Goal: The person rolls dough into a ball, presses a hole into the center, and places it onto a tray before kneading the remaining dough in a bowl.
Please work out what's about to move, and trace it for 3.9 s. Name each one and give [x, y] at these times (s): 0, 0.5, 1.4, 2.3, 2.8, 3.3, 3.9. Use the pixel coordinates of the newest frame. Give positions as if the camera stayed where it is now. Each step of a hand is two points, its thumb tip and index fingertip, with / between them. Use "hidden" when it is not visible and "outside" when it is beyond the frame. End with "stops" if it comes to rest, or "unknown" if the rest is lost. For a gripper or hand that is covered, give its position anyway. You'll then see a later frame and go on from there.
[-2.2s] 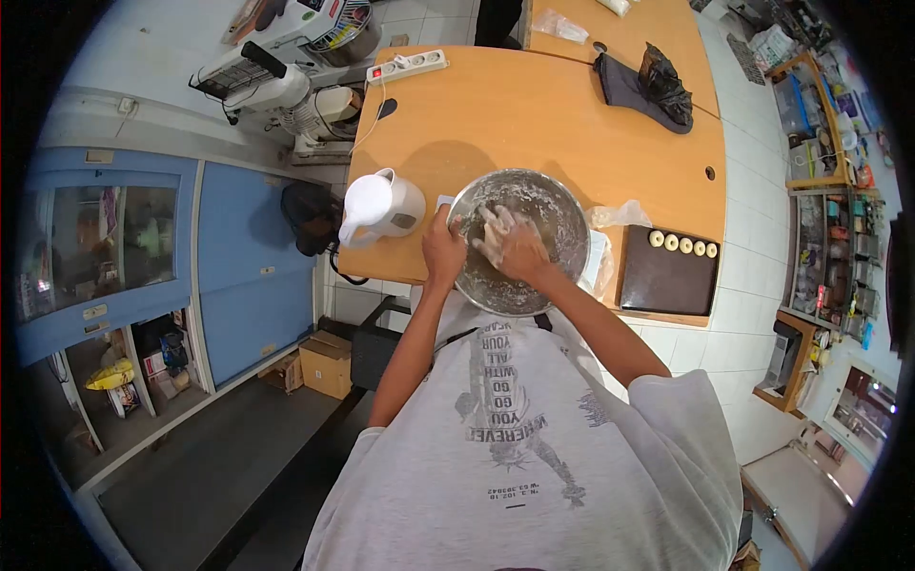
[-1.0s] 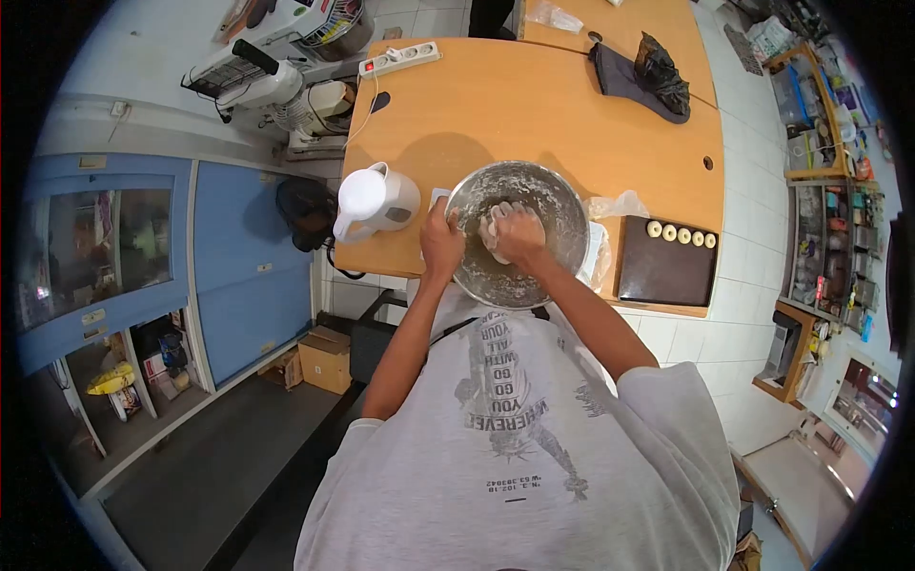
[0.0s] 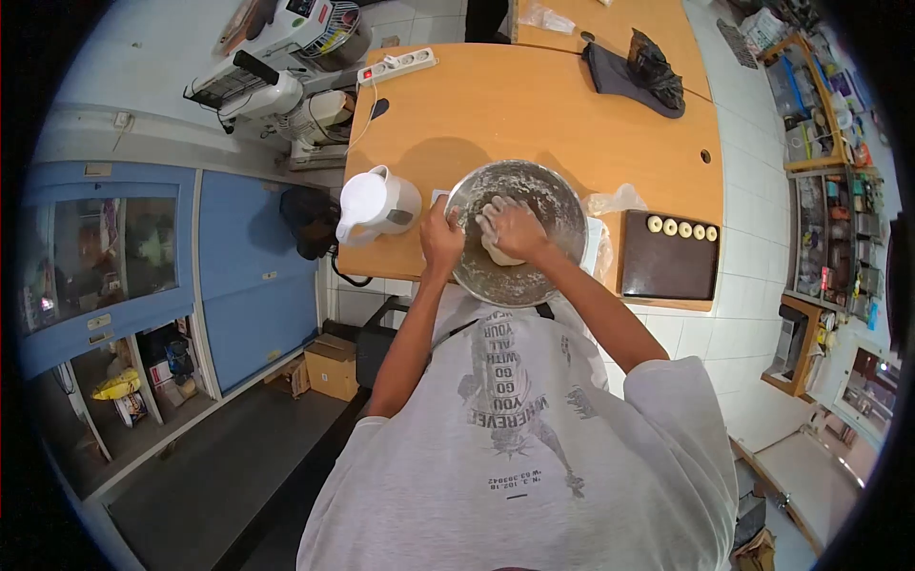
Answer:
right hand: [481, 221]/[489, 215] [470, 241]/[480, 232] [499, 232]/[505, 215] [479, 211]/[488, 208] [502, 204]/[502, 201] [470, 248]/[479, 234] [461, 224]/[471, 227]

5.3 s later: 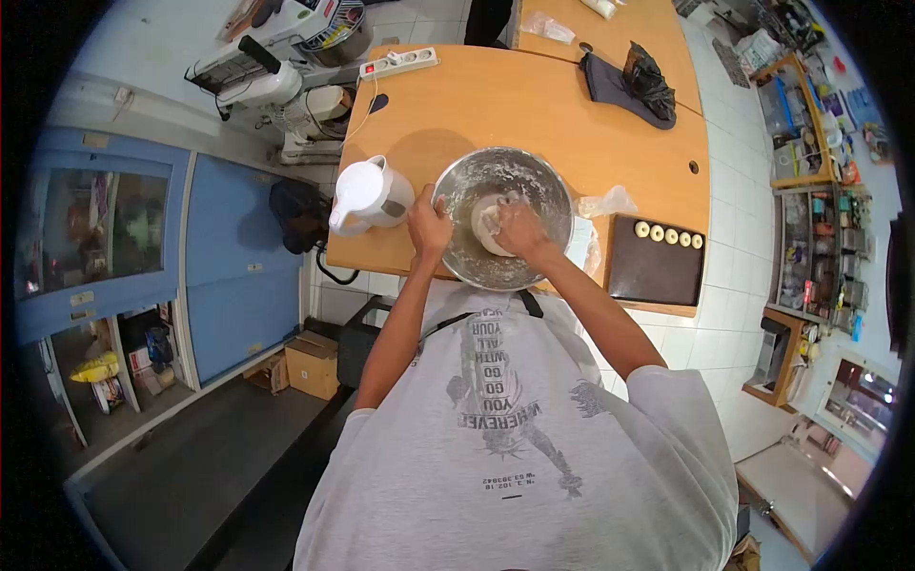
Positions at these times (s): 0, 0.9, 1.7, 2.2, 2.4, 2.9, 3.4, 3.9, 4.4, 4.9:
pale dough ball: [497, 230] [500, 253] [501, 238] [500, 240] [501, 239] [505, 250] [502, 250] stops
right hand: [487, 213]/[498, 204] [463, 246]/[468, 234] [505, 185]/[515, 191] [483, 203]/[488, 199] [482, 199]/[488, 195] [492, 207]/[502, 210] [462, 245]/[467, 234] [461, 227]/[468, 215] [489, 262]/[491, 233] [486, 221]/[501, 215]

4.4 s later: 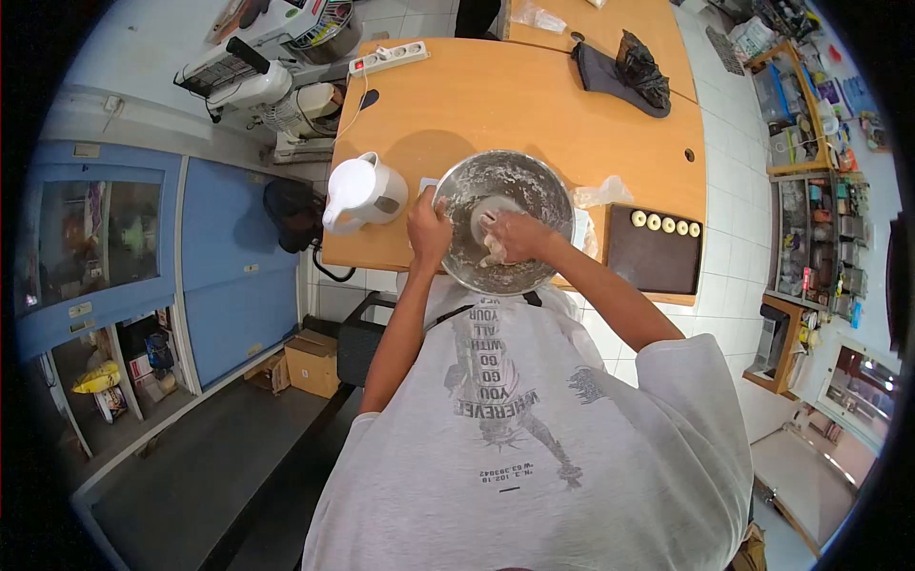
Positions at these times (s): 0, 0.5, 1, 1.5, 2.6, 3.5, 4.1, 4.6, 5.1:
pale dough ball: [499, 246] [495, 240] [493, 234] [497, 233] [499, 242] [488, 250] [504, 229] [495, 216] [487, 227]
left hand: [443, 197]/[440, 190] [443, 198]/[439, 188] [442, 196]/[438, 191] [443, 198]/[440, 190] [442, 196]/[439, 191] [443, 200]/[437, 190] [452, 191]/[436, 176] [483, 194]/[475, 202] [455, 191]/[479, 192]
right hand: [485, 256]/[487, 226] [482, 215]/[497, 209] [477, 207]/[484, 201] [495, 215]/[486, 203] [458, 240]/[454, 225] [488, 262]/[482, 222] [501, 202]/[502, 203] [495, 199]/[512, 191] [500, 188]/[487, 204]

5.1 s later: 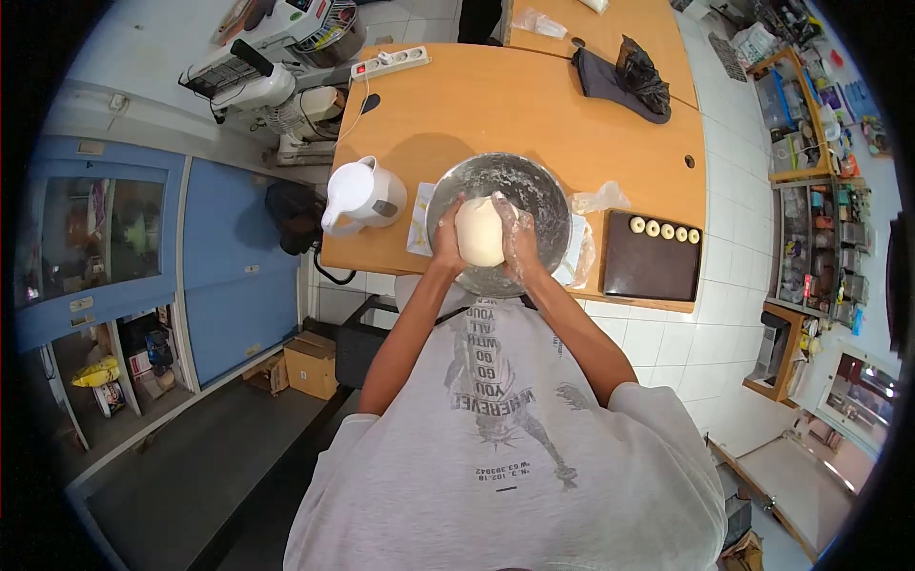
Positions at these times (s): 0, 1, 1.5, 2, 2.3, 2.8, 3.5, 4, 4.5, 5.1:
pale dough ball: [482, 231] [472, 222] [484, 221] [481, 227] [490, 224] [479, 221] [491, 201] [480, 225] [484, 224] [473, 220]
left hand: [451, 195]/[475, 197] [450, 192]/[480, 185] [459, 189]/[481, 187] [458, 194]/[480, 193] [465, 189]/[489, 178] [452, 191]/[485, 182] [473, 183]/[469, 173] [462, 191]/[483, 195] [466, 184]/[491, 163] [442, 181]/[469, 188]
right hand: [495, 193]/[482, 208] [498, 202]/[496, 178] [485, 236]/[495, 193] [505, 192]/[501, 199] [513, 190]/[504, 195] [505, 180]/[530, 147] [502, 190]/[513, 174] [499, 193]/[492, 205] [510, 186]/[499, 182] [509, 196]/[492, 193]

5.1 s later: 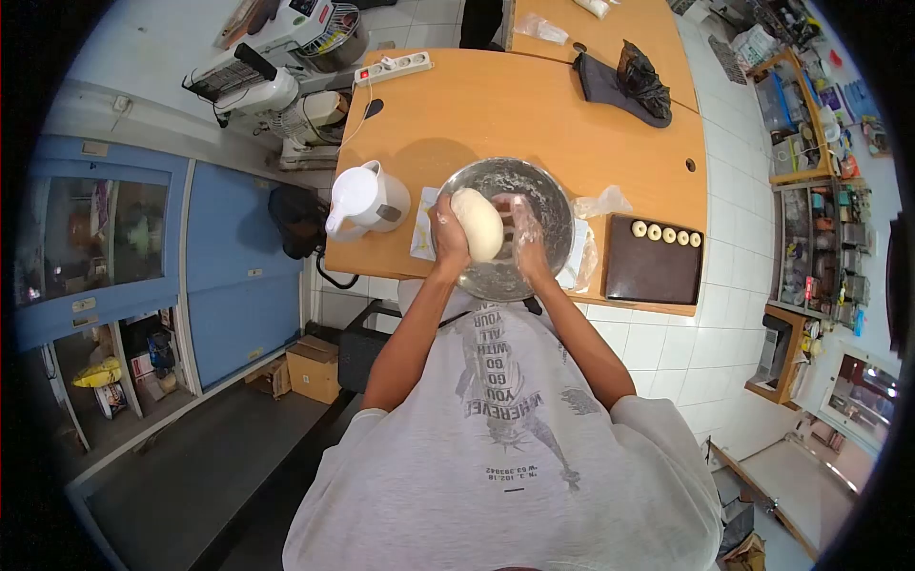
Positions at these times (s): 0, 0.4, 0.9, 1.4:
right hand: [513, 201]/[496, 198] [494, 208]/[499, 199] [508, 202]/[503, 222] [506, 204]/[502, 192]

